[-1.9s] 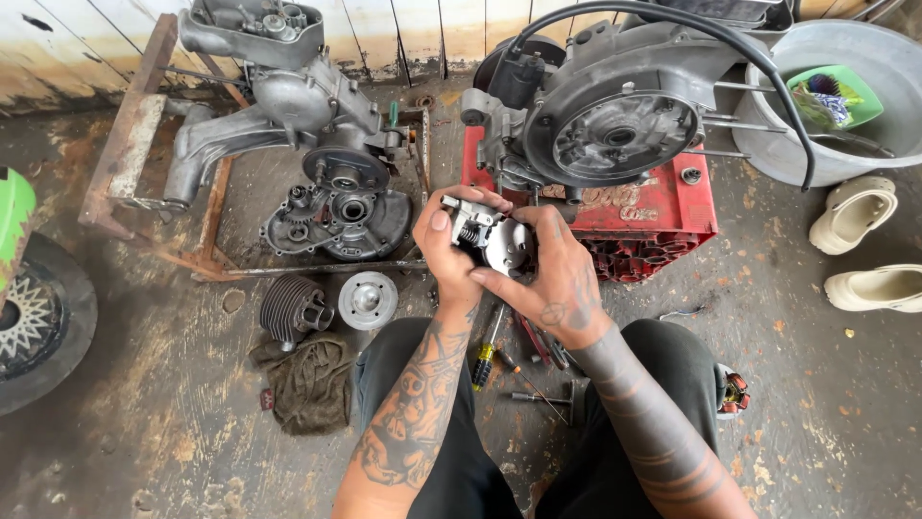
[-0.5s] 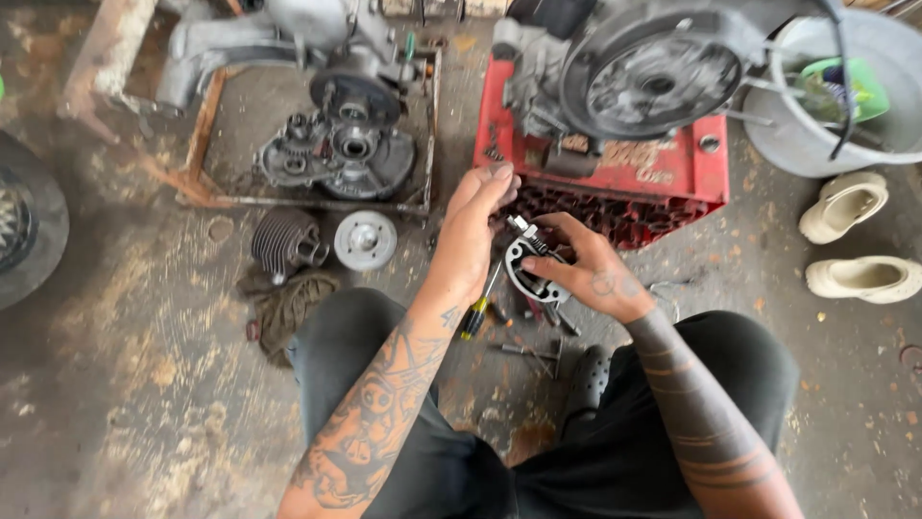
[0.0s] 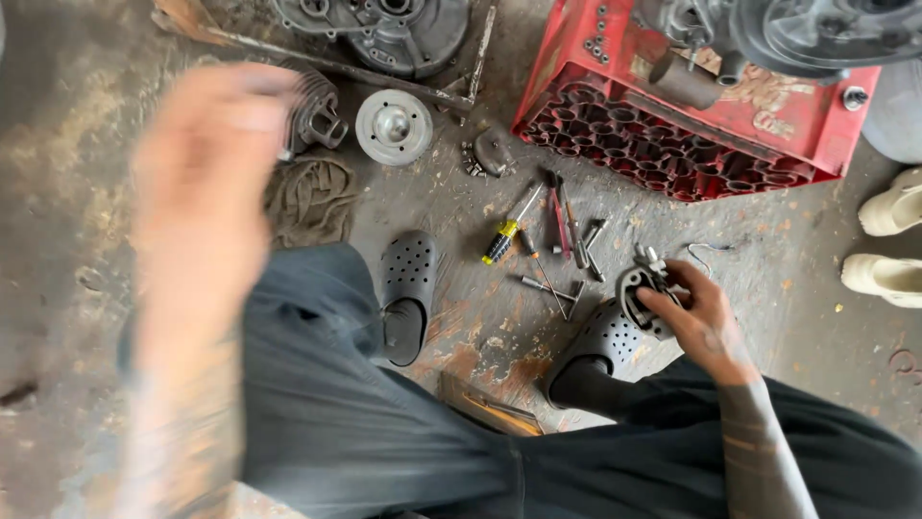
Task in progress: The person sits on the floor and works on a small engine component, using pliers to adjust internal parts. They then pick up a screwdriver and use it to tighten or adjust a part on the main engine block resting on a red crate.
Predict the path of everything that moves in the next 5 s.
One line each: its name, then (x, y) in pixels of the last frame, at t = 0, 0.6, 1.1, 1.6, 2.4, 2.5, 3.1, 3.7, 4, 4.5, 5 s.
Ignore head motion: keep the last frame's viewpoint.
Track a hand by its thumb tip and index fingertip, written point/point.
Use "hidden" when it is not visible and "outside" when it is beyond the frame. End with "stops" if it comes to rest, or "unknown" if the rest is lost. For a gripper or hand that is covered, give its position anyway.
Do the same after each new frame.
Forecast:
small metal gear selector housing: (647, 296) (544, 248) (463, 174) (476, 160) stops
left hand: (274, 120)/(281, 76) (357, 161)/(373, 166) (456, 192)/(454, 176) (459, 193)/(457, 182) (466, 194)/(506, 198) (461, 180)/(502, 200) (513, 210)/(536, 208) (521, 115)/(594, 88) (841, 147)/(810, 106) (590, 207)/(587, 151) (655, 198)/(645, 156)
right hand: (643, 295)/(658, 263) (527, 252)/(554, 246) (456, 191)/(478, 180) (476, 186)/(493, 155) (467, 215)/(471, 176) (477, 219)/(478, 178) (533, 244)/(537, 221) (891, 310)/(895, 279) outside (784, 244)/(796, 204) (657, 260)/(659, 239)

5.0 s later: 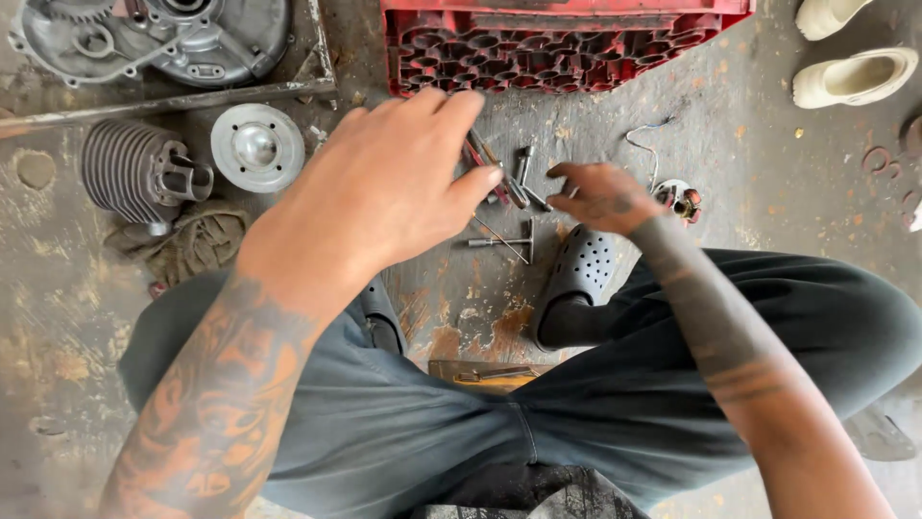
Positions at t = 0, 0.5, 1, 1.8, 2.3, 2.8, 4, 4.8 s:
long dark-handled screwdriver: (497, 169) (497, 169) (497, 169) (486, 189) (506, 180) (487, 172) (589, 53) outside
left hand: (484, 170)/(455, 124) (438, 177)/(410, 132) (400, 182)/(372, 151) (364, 238)/(343, 200) (331, 229)/(291, 190) (263, 283)/(211, 227) outside outside
right hand: (553, 200)/(549, 175) (478, 212)/(481, 198) (487, 221)/(509, 192) (485, 214)/(492, 222) (507, 193)/(505, 200) (465, 190)/(469, 189) (545, 117)/(508, 116) outside

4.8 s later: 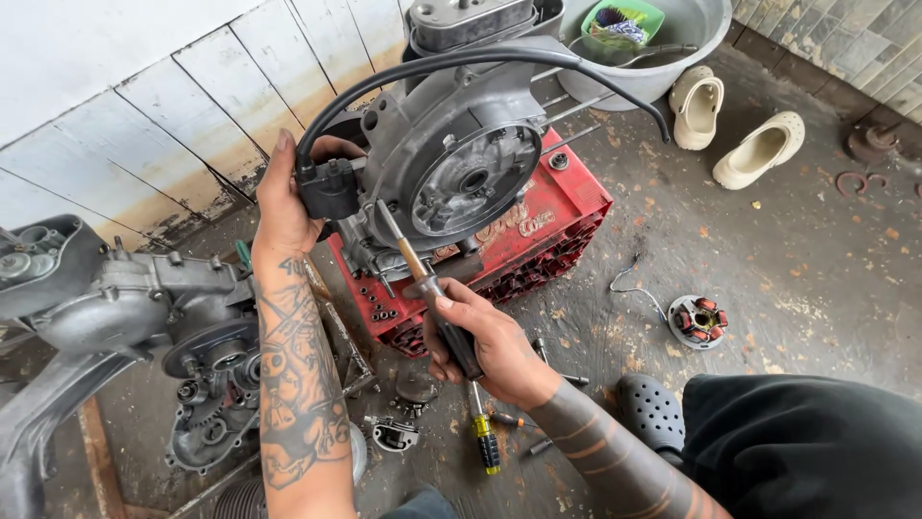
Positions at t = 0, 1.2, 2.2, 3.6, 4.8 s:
long dark-handled screwdriver: (432, 294) (429, 332) (500, 299) (543, 439) (546, 444)
left hand: (274, 134)/(356, 146) (277, 156)/(341, 143) (312, 197)/(224, 156) (486, 454)/(481, 425) (367, 472)/(350, 438)
right hand: (447, 300)/(416, 293) (467, 333)/(437, 323) (523, 314)/(494, 309) (508, 401)/(513, 379) (499, 409)/(492, 395)

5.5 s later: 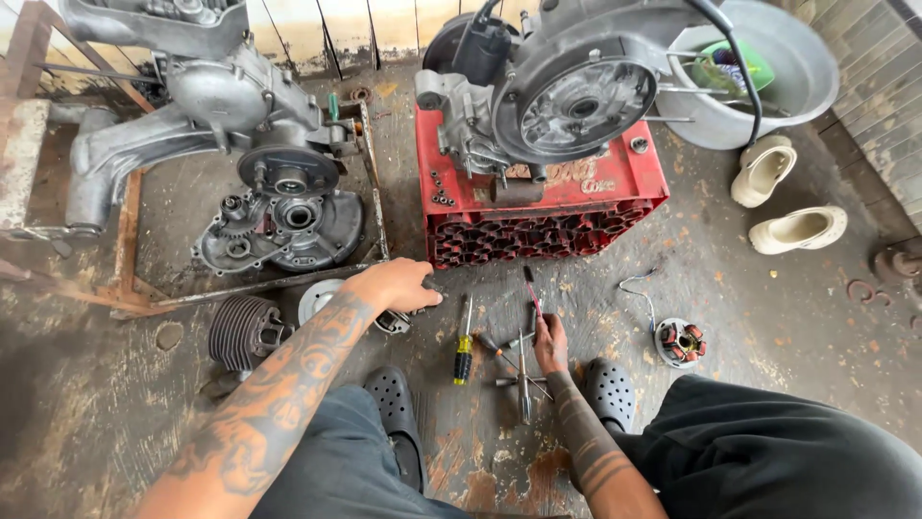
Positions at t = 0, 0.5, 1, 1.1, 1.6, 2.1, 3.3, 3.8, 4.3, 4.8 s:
pink toothbrush: (534, 298) (514, 341) (504, 351) (493, 345) (486, 329) (489, 335) (482, 331) (478, 330) (483, 332) (501, 324)
left hand: (436, 299)/(424, 276) (441, 289)/(434, 262) (418, 300)/(402, 268) (425, 298)/(407, 263) (408, 286)/(391, 259) (445, 243)/(433, 229) (357, 283)/(342, 273) (340, 320)/(327, 306) (384, 338)/(376, 315) (394, 352)/(388, 329)
right hand: (541, 316)/(537, 318) (527, 344)/(534, 341) (518, 357)/(524, 350) (506, 355)/(509, 345) (496, 345)/(500, 339) (504, 360)/(504, 342) (495, 359)/(495, 336) (493, 357)/(490, 338) (499, 355)/(494, 342) (522, 343)/(519, 335)

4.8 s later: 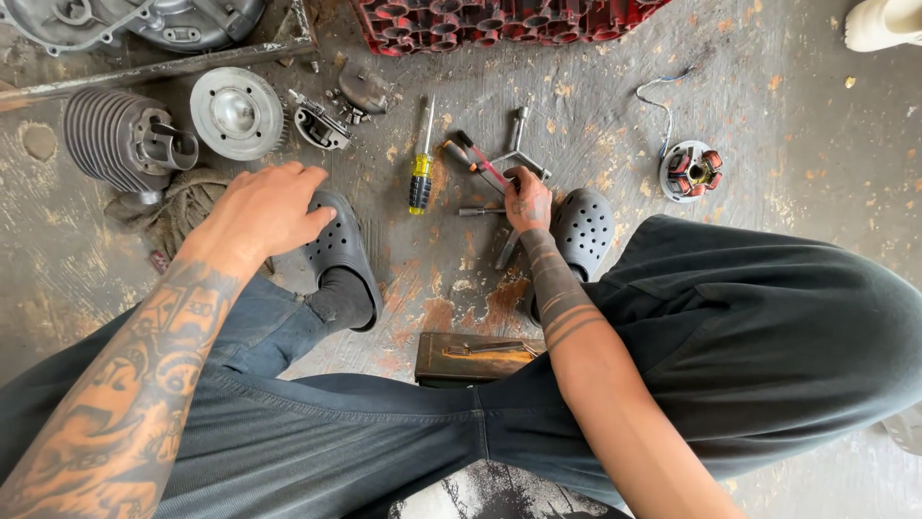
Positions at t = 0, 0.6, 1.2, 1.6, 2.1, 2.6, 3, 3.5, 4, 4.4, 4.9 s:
pink toothbrush: (486, 161) (484, 183) (484, 183) (484, 183) (471, 198) (478, 169) (475, 179) (487, 180) (487, 180) (484, 173) (483, 183)
yellow and black screwdriver: (422, 169) (422, 169) (422, 169) (422, 169) (422, 169) (422, 169) (422, 169) (426, 172) (414, 194) stops
left hand: (323, 212)/(317, 175) (329, 210)/(322, 174) (331, 210)/(324, 176) (303, 195)/(289, 169) (316, 205)/(304, 170) (329, 217)/(317, 183) (320, 218)/(309, 184) (322, 223)/(312, 191) (311, 243)/(303, 212) (316, 235)/(309, 201) (308, 239)/(298, 201)
right hand: (509, 186)/(507, 175) (505, 189)/(502, 178) (512, 201)/(523, 172) (503, 186)/(508, 180) (457, 198)/(466, 189) (451, 192)/(460, 177) (472, 190)/(469, 181) (407, 213)/(415, 181) (479, 176)/(493, 142) (475, 211)/(480, 183) (478, 230)/(482, 190)

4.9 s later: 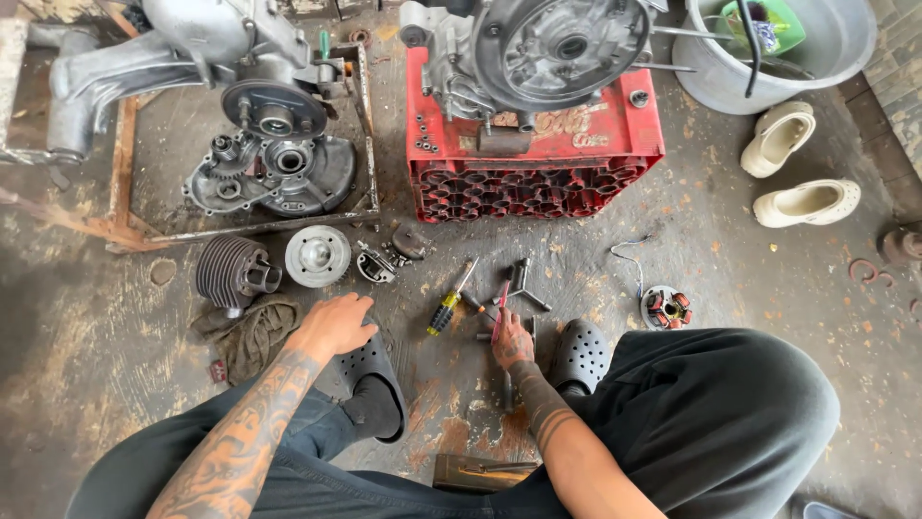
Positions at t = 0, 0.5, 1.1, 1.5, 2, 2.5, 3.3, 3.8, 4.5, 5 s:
long dark-handled screwdriver: (507, 386) (512, 339) (519, 280) (510, 278) (532, 217) (555, 116) (533, 114) (546, 101) (570, 97) (590, 96)
pink toothbrush: (503, 303) (498, 322) stops
left hand: (373, 325)/(367, 300) (374, 308)/(365, 286) (406, 291)/(402, 269) (466, 220)/(480, 211) (467, 141)/(474, 130) (487, 104)/(483, 99) (441, 35)/(436, 27) (477, 4)/outside (500, 38)/(497, 21) (497, 35)/(491, 18)
right hand: (498, 343)/(501, 310) (505, 340)/(505, 322) (506, 294)/(498, 297) (467, 226)/(460, 236) (467, 169)/(455, 185) (494, 208)/(476, 196) (487, 186)/(472, 192) (510, 169)/(478, 173) (516, 164)/(490, 167) (521, 159)/(497, 162)

